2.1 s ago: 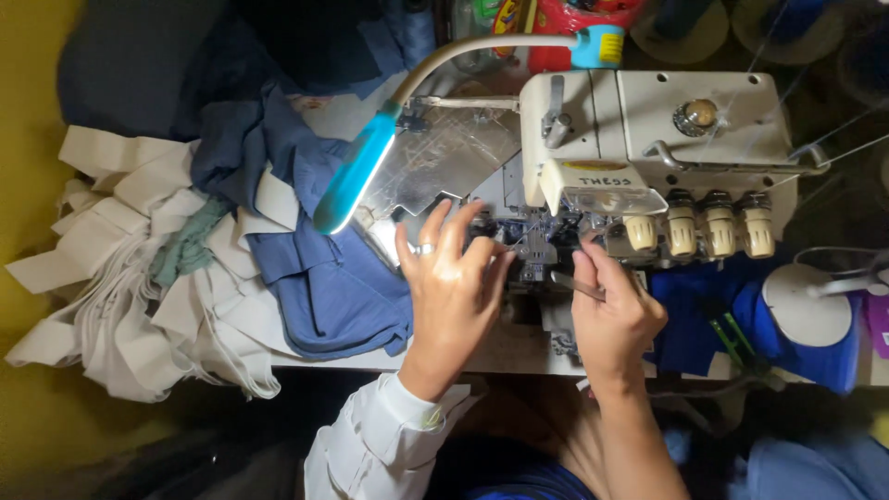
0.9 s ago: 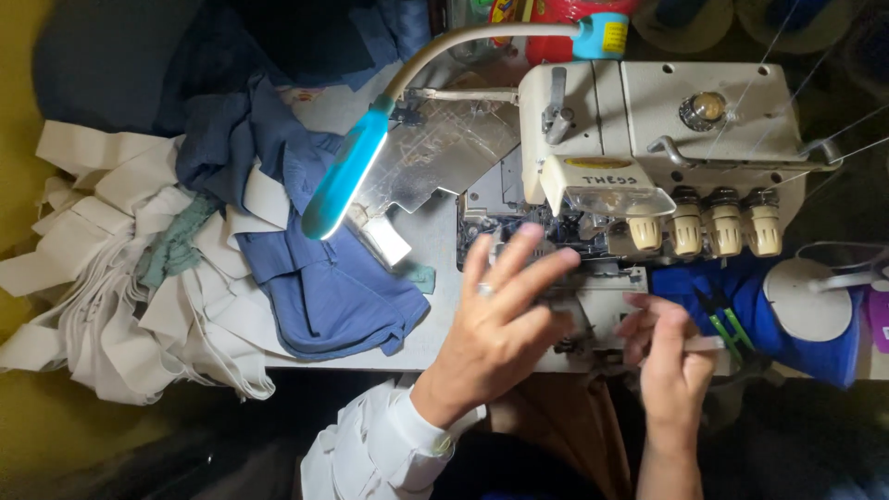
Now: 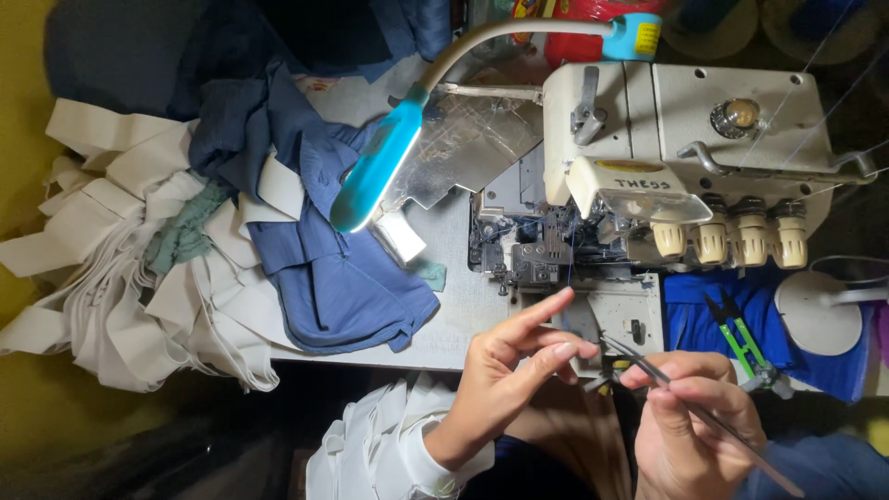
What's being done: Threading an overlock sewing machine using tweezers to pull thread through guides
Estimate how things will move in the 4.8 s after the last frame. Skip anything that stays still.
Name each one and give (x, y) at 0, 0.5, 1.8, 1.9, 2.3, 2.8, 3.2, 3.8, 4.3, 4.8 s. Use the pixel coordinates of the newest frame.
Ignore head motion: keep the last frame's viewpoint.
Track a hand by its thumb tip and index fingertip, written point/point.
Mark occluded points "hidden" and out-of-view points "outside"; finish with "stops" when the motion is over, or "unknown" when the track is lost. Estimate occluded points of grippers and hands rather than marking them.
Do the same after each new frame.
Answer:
metal tweezers: (702, 414) (647, 418) (621, 405) (610, 409) (604, 413) (660, 394) (601, 325) (593, 316) stops
thin blue thread: (571, 271) (569, 280) (558, 282) (556, 294) (549, 300) (566, 294) hidden hidden hidden hidden
left hand: (568, 350)/(569, 292) (559, 341)/(569, 310) (530, 318)/(546, 306) (533, 320)/(549, 312) (536, 316)/(538, 336) (473, 257)/(493, 238) (530, 207)/(543, 205) (567, 220)/(556, 230) (505, 223)/(507, 218) (550, 224)/(551, 233)
right hand: (657, 395)/(677, 386) (619, 401)/(642, 403) (594, 376)/(614, 386) (581, 381)/(603, 393) (575, 388)/(593, 397) (624, 365)/(648, 380) (583, 291)/(595, 312) (577, 285)/(589, 305) stops

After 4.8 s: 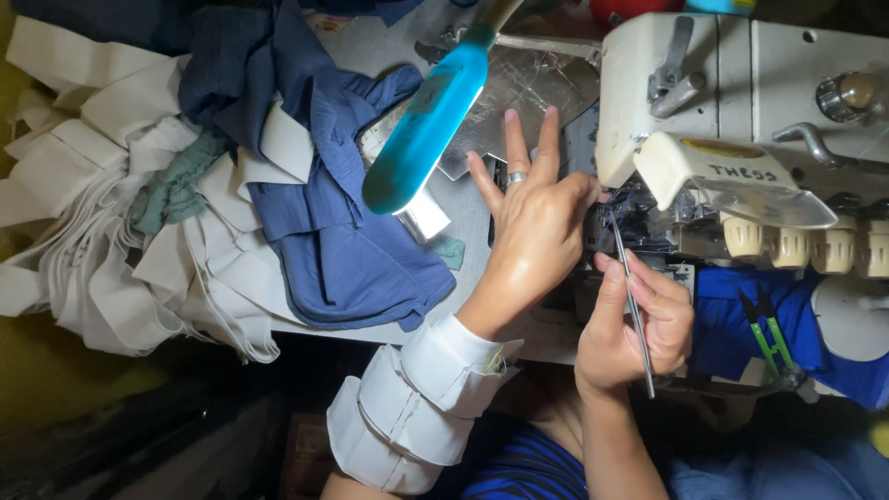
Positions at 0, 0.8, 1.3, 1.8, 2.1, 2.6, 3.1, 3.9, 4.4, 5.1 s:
metal tweezers: (633, 303) (630, 298) (630, 302) (632, 301) (630, 300) (629, 300) (630, 300) (632, 298) (632, 297) (645, 334)
left hand: (590, 199)/(589, 209) (582, 198)/(597, 205) (586, 196)/(597, 204) (587, 196)/(598, 204) (587, 196)/(598, 204) (587, 196)/(597, 203) (589, 196)/(598, 204) (598, 196)/(586, 208) (593, 197)/(588, 201) (511, 175)/(533, 168)
right hand: (617, 266)/(630, 290) (615, 262)/(626, 284) (612, 265)/(627, 288) (616, 265)/(627, 289) (613, 265)/(625, 288) (616, 265)/(626, 292) (613, 263)/(626, 286) (615, 260)/(627, 282) (615, 261)/(627, 282) (625, 291)/(642, 315)

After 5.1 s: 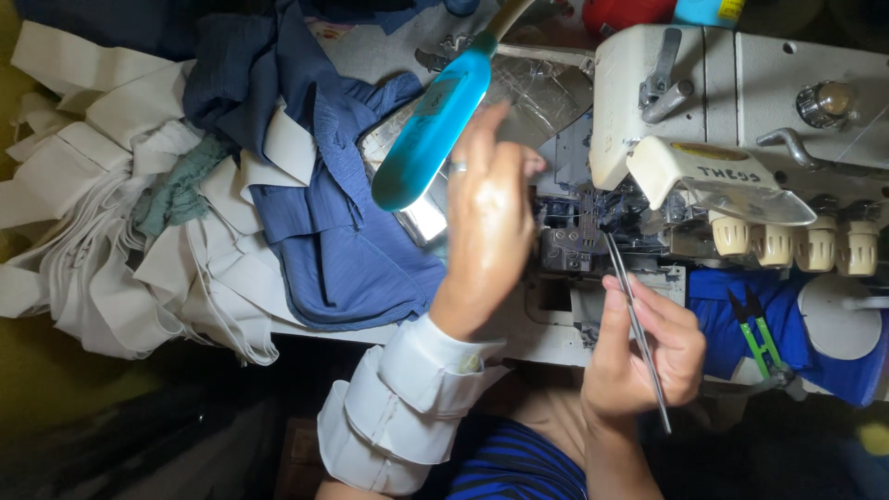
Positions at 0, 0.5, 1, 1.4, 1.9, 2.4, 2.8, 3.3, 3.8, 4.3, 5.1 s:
metal tweezers: (639, 331) (658, 299) (665, 336) (689, 354) (714, 361) (678, 382) (659, 374) (655, 365) (663, 359) (665, 362) (633, 304)
thin blue thread: hidden (555, 210) (545, 210) (564, 221) (586, 233) (607, 245) (613, 248) (604, 247) (606, 250) (602, 245) hidden
left hand: (509, 178)/(531, 172) (458, 145)/(480, 145) (442, 139)/(437, 112) (594, 215)/(574, 209) (595, 322)/(578, 324) (591, 283)/(577, 227) (588, 285)/(593, 257) (580, 280)/(590, 248) (583, 287)/(598, 256) (563, 270)/(572, 281) (586, 206)/(571, 209)
right hand: (620, 290)/(636, 312) (632, 252)/(646, 269) (643, 295)/(664, 313) (665, 311)/(688, 329) (688, 323)/(713, 346) (655, 348)/(679, 363) (631, 345)/(654, 358) (626, 336)/(651, 347) (628, 334)/(654, 337) (632, 338)/(654, 344) (613, 265)/(622, 281)

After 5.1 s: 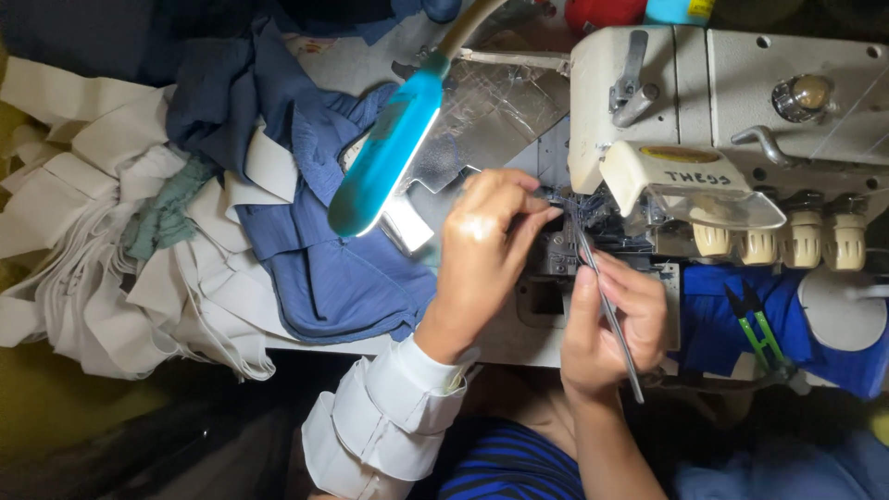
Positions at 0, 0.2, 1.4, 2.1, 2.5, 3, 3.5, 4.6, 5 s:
metal tweezers: (608, 306) (611, 305) (618, 302) (617, 302) (618, 303) (618, 300) (619, 298) (695, 366) outside
left hand: (556, 208)/(541, 212) (537, 203)/(561, 182) (572, 203)/(572, 205) (573, 202)/(571, 206) (573, 203)/(571, 207) (573, 202)/(573, 207) (574, 202)/(572, 207) (460, 164)/(472, 169) (576, 217)/(554, 207)
right hand: (586, 267)/(597, 283) (589, 264)/(598, 279) (599, 259)/(606, 273) (596, 259)/(604, 272) (598, 259)/(605, 274) (598, 258)/(607, 272) (600, 257)/(607, 268) (666, 330)/(687, 342) (858, 297)/outside

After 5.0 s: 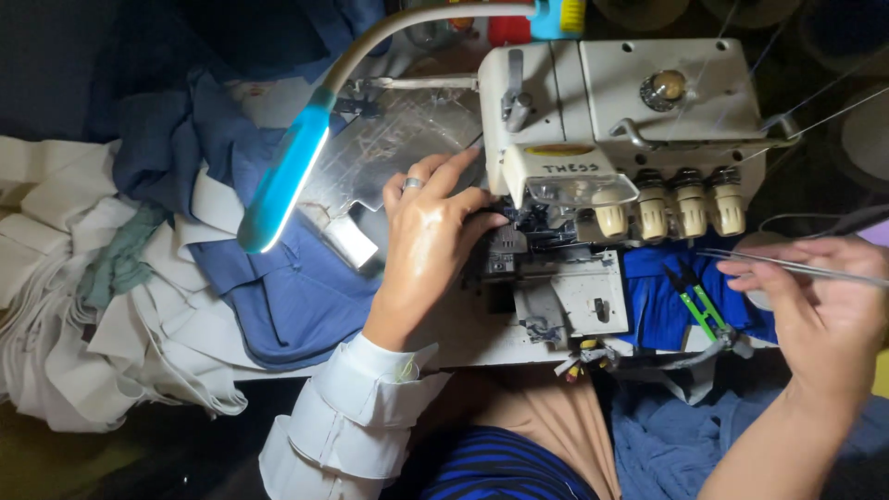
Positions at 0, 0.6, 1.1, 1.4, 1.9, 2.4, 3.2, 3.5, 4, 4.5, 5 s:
metal tweezers: (795, 267) (719, 244) hidden hidden hidden hidden hidden hidden hidden hidden hidden
green thread snips: (696, 299) (696, 299) (695, 315) (686, 281) (692, 286) (691, 285) (694, 282) (700, 303) stops
hinged white front machine cover: (572, 296) (572, 296) (572, 296) (572, 296) (572, 296) (572, 296) (572, 296) (572, 296) (613, 250) (589, 244) (589, 244)
left hand: (503, 218)/(483, 212) (464, 193)/(457, 203) (468, 167)/(455, 161) (462, 149)/(450, 150) (462, 148)/(452, 149) (458, 139)/(449, 142) (435, 118)/(432, 122) (424, 111)/(421, 119) (277, 129)/(281, 103) (383, 212)/(350, 147) (472, 148)/(478, 104)
right hand: (761, 260)/(800, 250) (681, 246)/(692, 248) (688, 291)/(690, 291) (686, 286)/(668, 284) (690, 284)/(671, 279) (694, 284)/(668, 281) (691, 285)/(669, 282) (547, 355)/(645, 291) (561, 221)/(732, 240) (639, 304)/(723, 282) (664, 301)/(696, 278)

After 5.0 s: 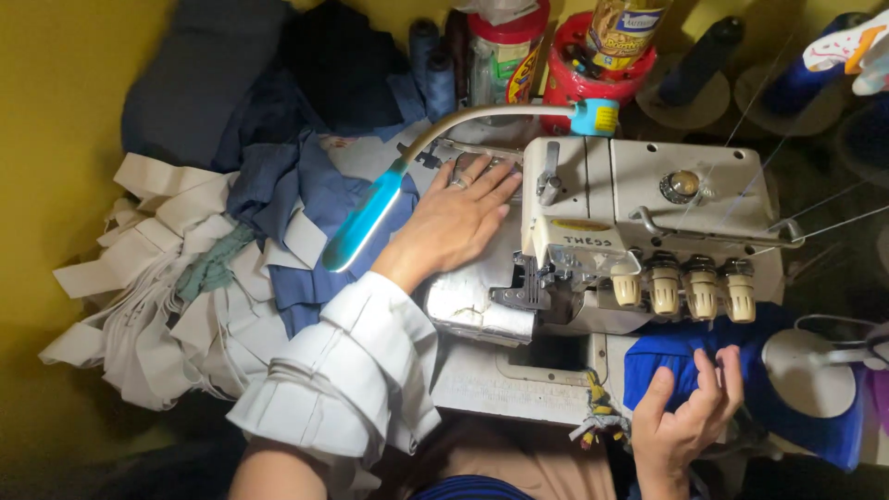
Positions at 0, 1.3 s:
left hand: (505, 209)/(516, 174) (510, 249)/(519, 210)
right hand: (670, 369)/(703, 352) (766, 361)/(770, 339)

